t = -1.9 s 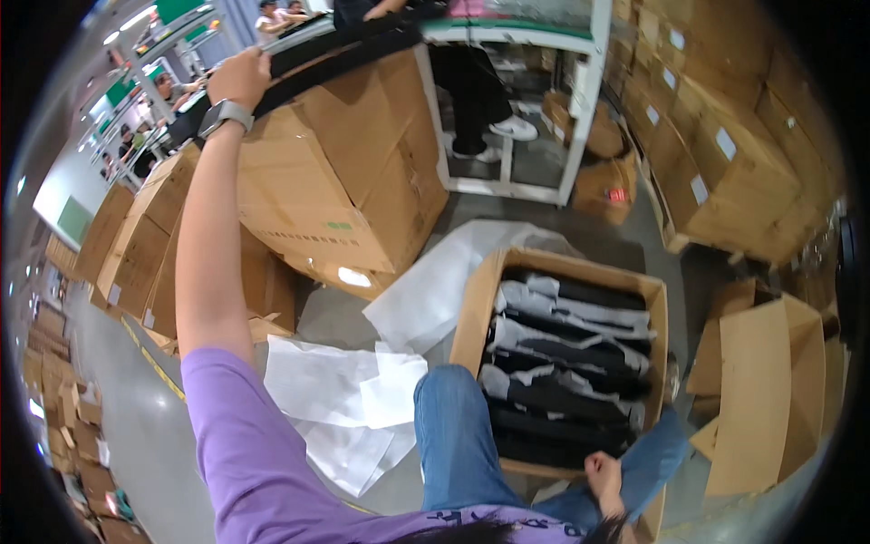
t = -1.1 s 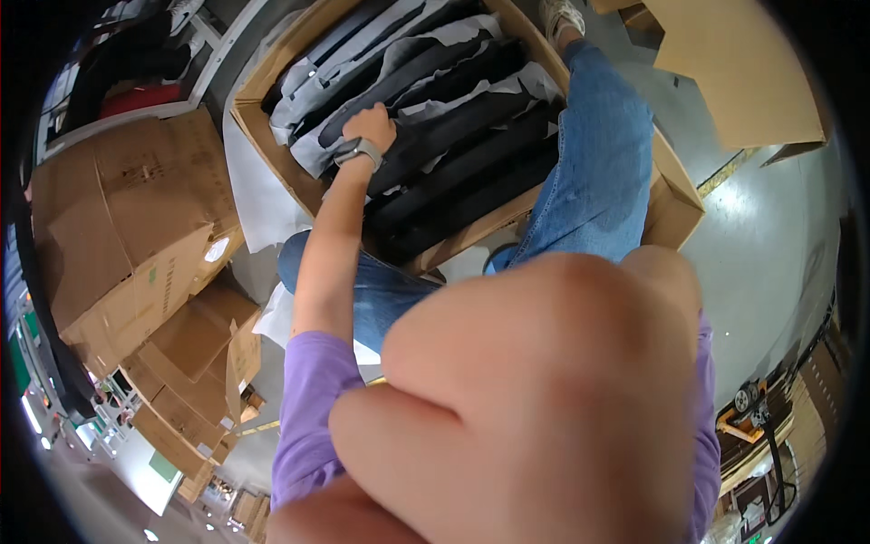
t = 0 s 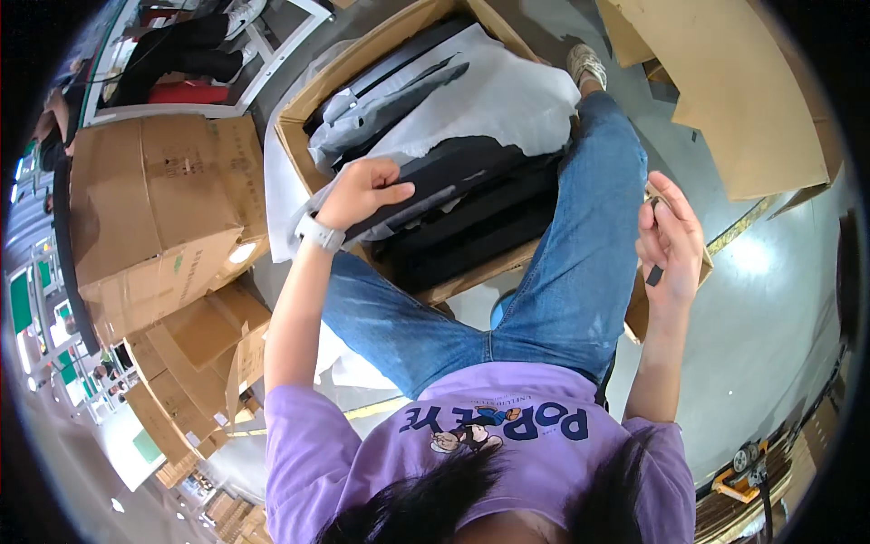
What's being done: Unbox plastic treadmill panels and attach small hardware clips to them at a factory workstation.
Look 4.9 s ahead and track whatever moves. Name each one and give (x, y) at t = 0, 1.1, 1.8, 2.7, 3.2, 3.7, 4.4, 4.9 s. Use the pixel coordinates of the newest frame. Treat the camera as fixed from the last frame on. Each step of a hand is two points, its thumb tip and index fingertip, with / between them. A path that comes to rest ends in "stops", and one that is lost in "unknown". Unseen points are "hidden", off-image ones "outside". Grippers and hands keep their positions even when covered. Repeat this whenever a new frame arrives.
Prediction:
black plastic treadmill panel: (442, 177) (372, 308) (124, 317) (264, 289) (460, 325) (446, 344) stops
torn white foam wrapping sheet: (469, 109) (341, 272) (295, 340) stops
small black adhesive pad: (655, 207) hidden hidden hidden (514, 380) (472, 355) (464, 343) (477, 333)
small black adhesive pad: (654, 275) hidden hidden hidden hidden (513, 405) (499, 404) (524, 387)
tan backing paper scraps: hidden hidden hidden hidden hidden hidden (426, 376) (442, 356)
left hand: (410, 188)/(373, 187) (290, 349)/(242, 336) (91, 359)/(87, 333) (295, 418)/(277, 402) (462, 380)/(451, 383) (458, 378)/(450, 366) (466, 360)/(459, 353) (456, 353)/(449, 355)
right hand: (665, 206)/(648, 180) (568, 240)/(555, 204) (575, 272)/(567, 268) (530, 451)/(528, 444) (514, 389)/(516, 374) (474, 357)/(471, 331) (469, 346)/(462, 332) (488, 337)/(480, 324)

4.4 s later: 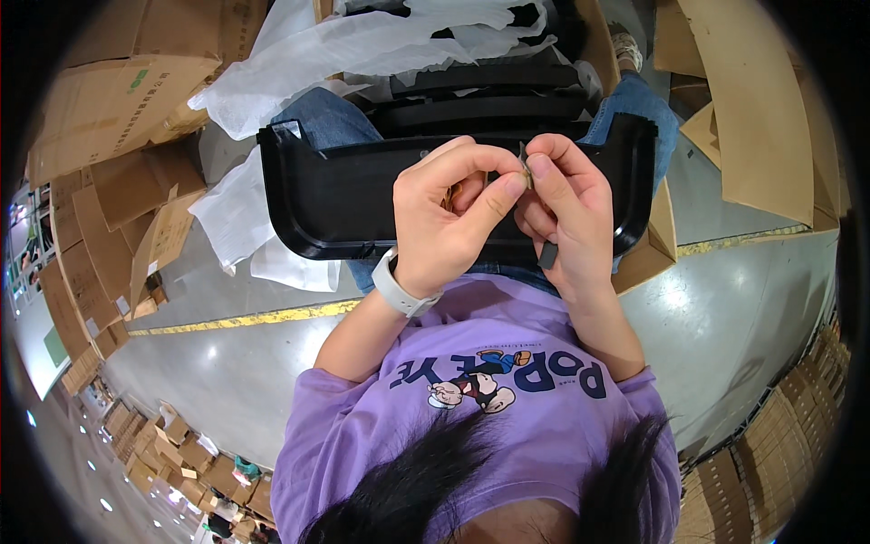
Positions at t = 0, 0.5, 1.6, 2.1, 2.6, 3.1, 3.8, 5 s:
black plastic treadmill panel: (455, 193) (455, 193) (455, 193) (455, 193) (455, 193) (455, 193) (449, 205) (430, 194)
small black adhesive pad: (523, 163) (527, 167) (499, 208) (498, 205) stops
small black adhesive pad: (548, 254) (567, 248) hidden hidden hidden hidden hidden hidden
tan backing paper scraps: (451, 199) (479, 179) (447, 198) hidden hidden hidden hidden hidden
left hand: (518, 186)/(513, 173) (500, 180)/(491, 179) (489, 200)/(482, 203) (413, 150)/(401, 171) (422, 155)/(410, 170) (425, 155)/(413, 168) (430, 157)/(419, 168) (444, 256)/(429, 244)
right hand: (540, 159)/(524, 149) (546, 170)/(533, 159) (507, 214)/(512, 208) (509, 203)/(513, 206) (510, 198)/(513, 203) (510, 199)/(512, 201) (494, 178)/(520, 193) (571, 176)/(573, 164)

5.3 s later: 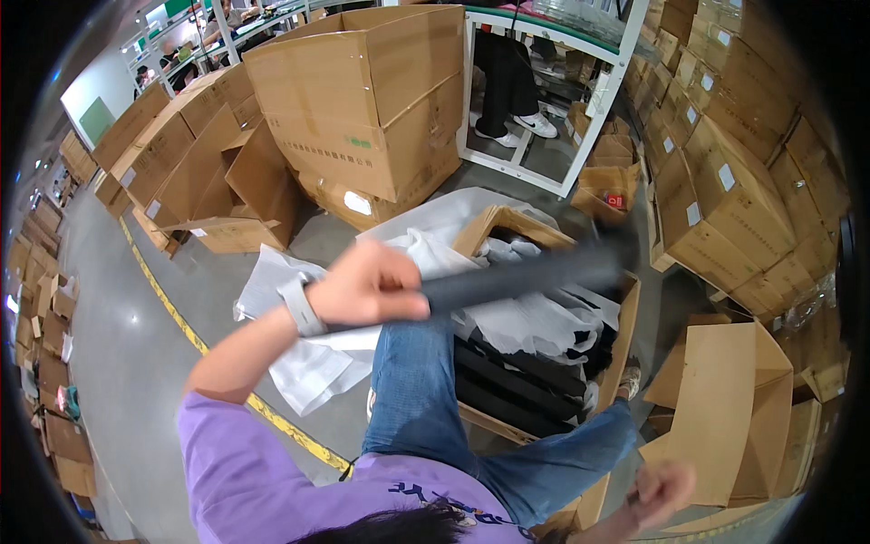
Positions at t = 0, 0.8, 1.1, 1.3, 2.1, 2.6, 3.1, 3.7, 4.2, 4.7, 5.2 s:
black plastic treadmill panel: (483, 286) (362, 19) (345, 24) stops
small black adhesive pad: hidden hidden hidden hidden (542, 399) (554, 384) (538, 381) stops
tan backing paper scraps: hidden hidden hidden hidden (511, 389) (516, 379) (503, 382) stops
left hand: (420, 312)/(390, 299) (349, 23)/(341, 19) (383, 34)/(377, 36) (492, 238)/(492, 235) (538, 393)/(538, 390) (544, 374)/(544, 373) (535, 391)/(532, 381) (526, 382)/(526, 377) stops
right hand: (667, 483)/(657, 479) (523, 422)/(526, 426) (538, 404)/(536, 412) (561, 346)/(551, 345) (577, 363)/(565, 358) (551, 393)/(553, 377) (541, 393)/(549, 376) (533, 389)/(539, 375) stops

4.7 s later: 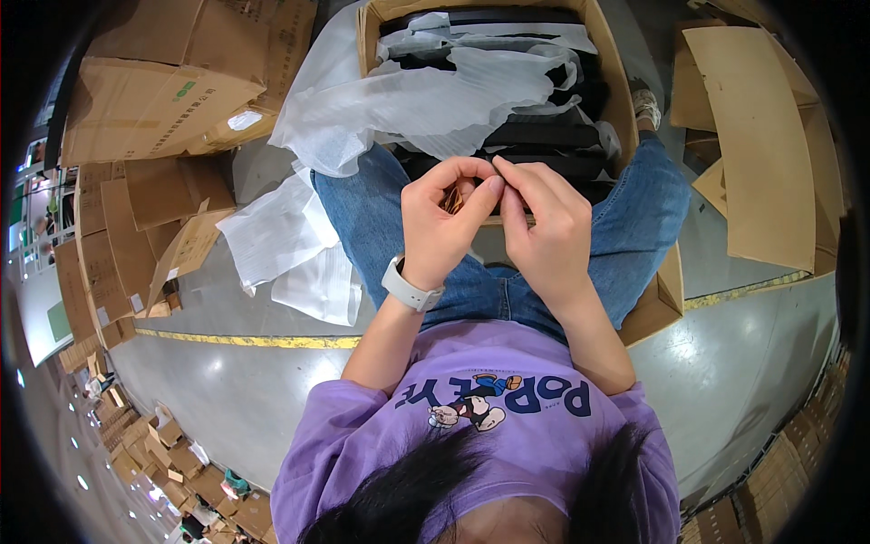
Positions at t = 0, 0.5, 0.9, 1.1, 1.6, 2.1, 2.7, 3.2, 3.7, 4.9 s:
black plastic treadmill panel: (517, 135) (517, 135) (517, 135) (517, 135) (517, 135) (517, 135) (517, 135) (527, 158) (538, 158) (487, 257)
small black adhesive pad: (499, 174) (498, 175) (492, 181) (495, 191) (544, 156) (504, 178) (568, 201) (618, 220) (674, 234) (531, 267)
left hand: (495, 181)/(494, 177) (495, 185)/(495, 178) (489, 186)/(486, 185) (490, 197)/(487, 196) (433, 195)/(422, 198) (501, 184)/(496, 196) (499, 175)/(504, 204) (514, 182)/(496, 159) (532, 167)/(503, 139) (480, 312)/(475, 307)
right hand: (509, 187)/(505, 164) (508, 190)/(507, 166) (502, 199)/(498, 172) (505, 198)/(496, 180) (559, 161)/(551, 156) (512, 203)/(521, 188) (576, 204)/(578, 206) (620, 223)/(624, 226) (680, 239)/(687, 235) (538, 260)/(540, 263)

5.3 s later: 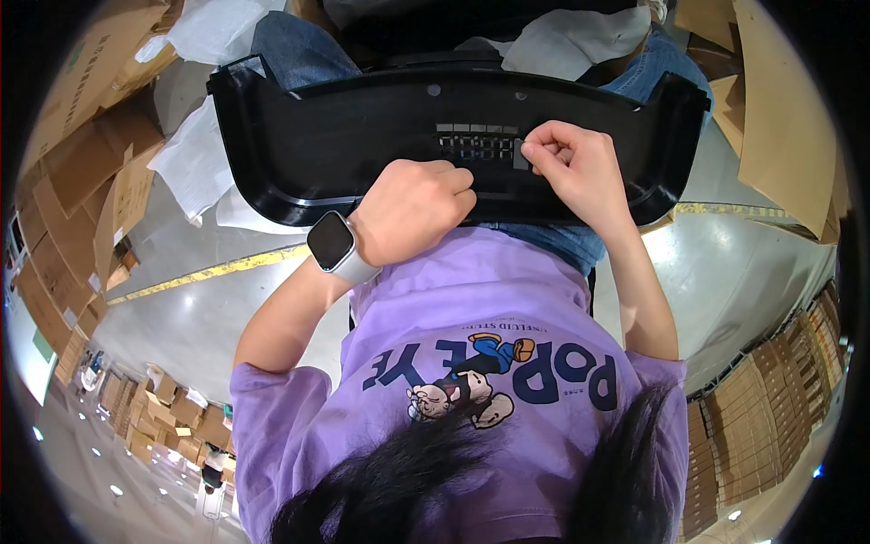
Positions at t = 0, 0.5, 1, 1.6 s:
left hand: (452, 218)/(446, 209) (455, 223)/(450, 211) (460, 221)/(450, 206) (414, 215)/(403, 209)
right hand: (530, 147)/(534, 150) (526, 149)/(539, 155) (515, 144)/(563, 143) (590, 229)/(590, 206)

